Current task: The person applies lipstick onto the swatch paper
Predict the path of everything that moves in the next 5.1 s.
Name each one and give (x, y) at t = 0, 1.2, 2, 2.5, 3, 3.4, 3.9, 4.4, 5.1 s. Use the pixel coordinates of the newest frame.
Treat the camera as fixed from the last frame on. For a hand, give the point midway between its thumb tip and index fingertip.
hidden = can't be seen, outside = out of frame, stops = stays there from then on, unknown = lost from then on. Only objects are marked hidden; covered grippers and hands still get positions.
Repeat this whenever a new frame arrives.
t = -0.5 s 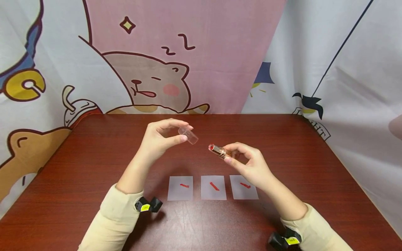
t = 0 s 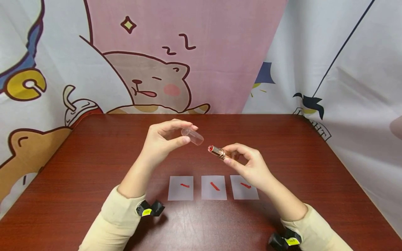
clear lipstick cap: (193, 137) (204, 144) (211, 148) (213, 150) (213, 149) (213, 147) (214, 143) (212, 142) (213, 150)
gold lipstick tube: (221, 153) (221, 154) (222, 155) (222, 155) (222, 156) (220, 155) (217, 151) (213, 151) (213, 160)
left hand: (197, 133) (209, 142) (216, 146) (218, 148) (218, 147) (218, 143) (218, 140) (217, 140) (220, 150)
right hand: (228, 157) (227, 157) (227, 158) (228, 158) (227, 158) (226, 157) (222, 154) (218, 154) (218, 160)

